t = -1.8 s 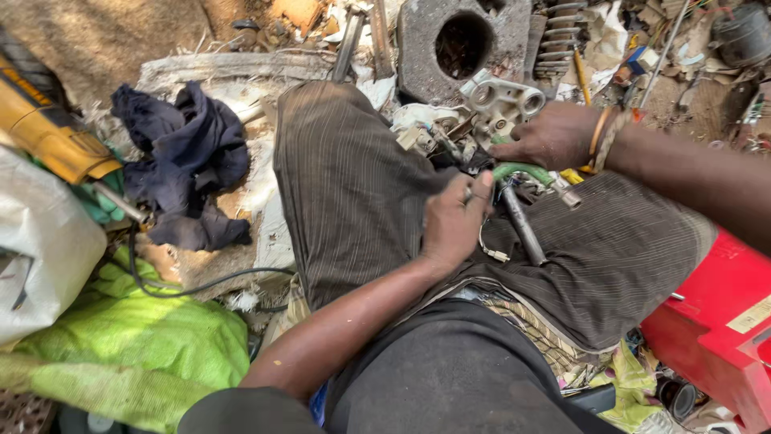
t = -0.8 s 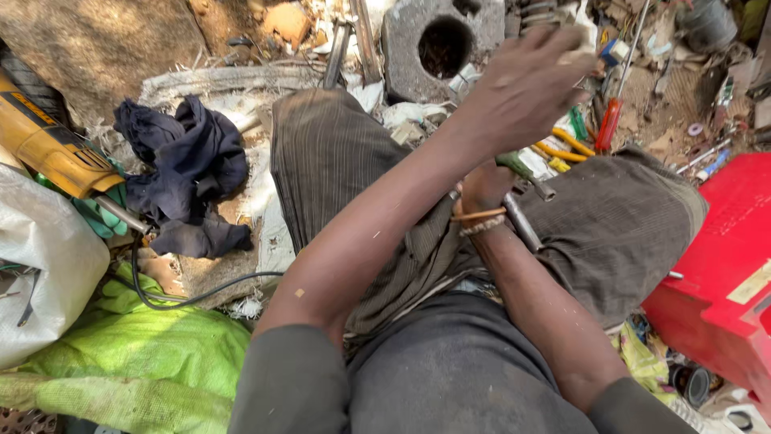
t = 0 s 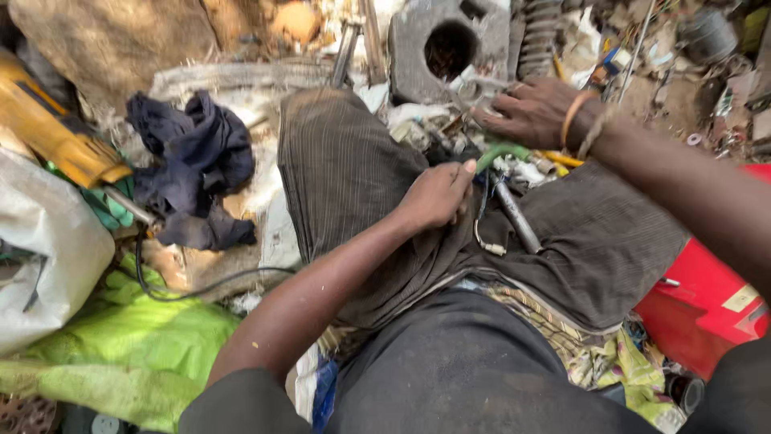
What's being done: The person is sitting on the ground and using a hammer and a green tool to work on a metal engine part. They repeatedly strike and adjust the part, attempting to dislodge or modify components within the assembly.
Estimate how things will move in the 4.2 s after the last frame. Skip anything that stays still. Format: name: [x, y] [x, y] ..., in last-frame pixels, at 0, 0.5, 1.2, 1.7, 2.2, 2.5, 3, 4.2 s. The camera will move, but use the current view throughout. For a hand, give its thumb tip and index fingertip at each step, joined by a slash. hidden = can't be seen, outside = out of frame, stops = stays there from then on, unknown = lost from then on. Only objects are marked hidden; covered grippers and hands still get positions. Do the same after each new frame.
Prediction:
green Y-shaped socket wrench: [501, 151] [508, 149] [506, 168] [502, 148] [536, 164] [532, 152] [530, 144] [518, 148]
silver metal engine part assembly: [484, 94] [473, 89] [473, 89] [487, 92] [499, 118] [500, 118] [510, 110] [500, 97]
left hand: [474, 155]/[464, 189] [469, 153]/[447, 158] [525, 91]/[517, 107] [444, 189]/[416, 174] [273, 102]/[260, 105] [121, 166]/[123, 171] [364, 358]/[355, 346] [447, 140]/[452, 105]
right hand: [504, 117]/[479, 100] [497, 139]/[485, 147] [473, 146]/[474, 147] [490, 146]/[481, 122] [508, 156]/[514, 139] [505, 148]/[506, 138] [504, 141]/[506, 132] [497, 133]/[493, 145]

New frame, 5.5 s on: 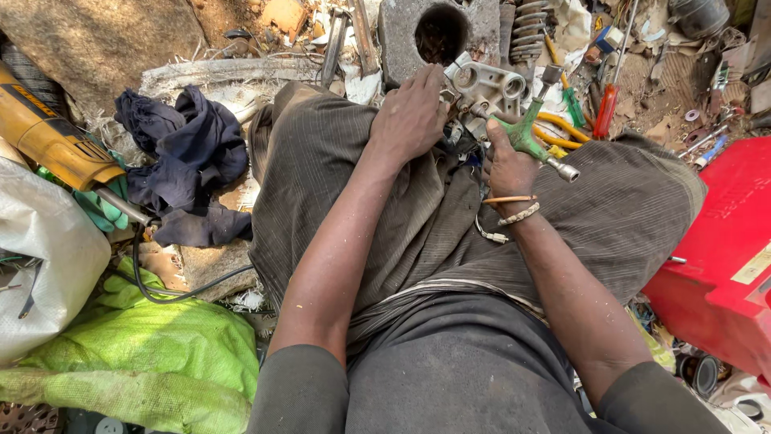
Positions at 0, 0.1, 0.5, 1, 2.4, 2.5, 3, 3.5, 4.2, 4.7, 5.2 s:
green Y-shaped socket wrench: [520, 135] [513, 142] [497, 141] [487, 142] [517, 133] [520, 139] [494, 141] [491, 141] [504, 150] [508, 139] [501, 139]
left hand: [442, 110]/[438, 59] [441, 109]/[441, 56] [460, 74]/[449, 66] [460, 74]/[446, 71] [458, 78]/[452, 61] [460, 79]/[454, 58] [460, 78]/[448, 77] [460, 79]/[450, 70] [464, 70]/[456, 69] [462, 75]/[450, 76] [462, 73]/[450, 72]
right hand: [491, 128]/[495, 120] [488, 130]/[493, 121] [477, 125]/[484, 120] [470, 126]/[479, 119] [489, 125]/[495, 118] [490, 131]/[495, 125] [474, 122]/[478, 120] [476, 123]/[471, 138] [513, 141]/[488, 128] [482, 129]/[488, 122] [479, 122]/[475, 135]

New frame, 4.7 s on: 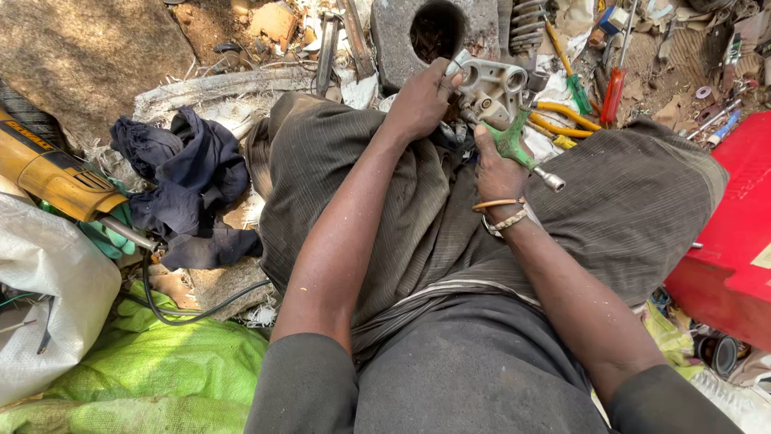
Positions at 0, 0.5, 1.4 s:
green Y-shaped socket wrench: [508, 141] [501, 139] [557, 163]
left hand: [457, 77]/[445, 78] [457, 75]/[444, 74] [455, 103]/[465, 110]
right hand: [481, 132]/[487, 124] [477, 124]/[474, 136] [522, 149]/[529, 134]

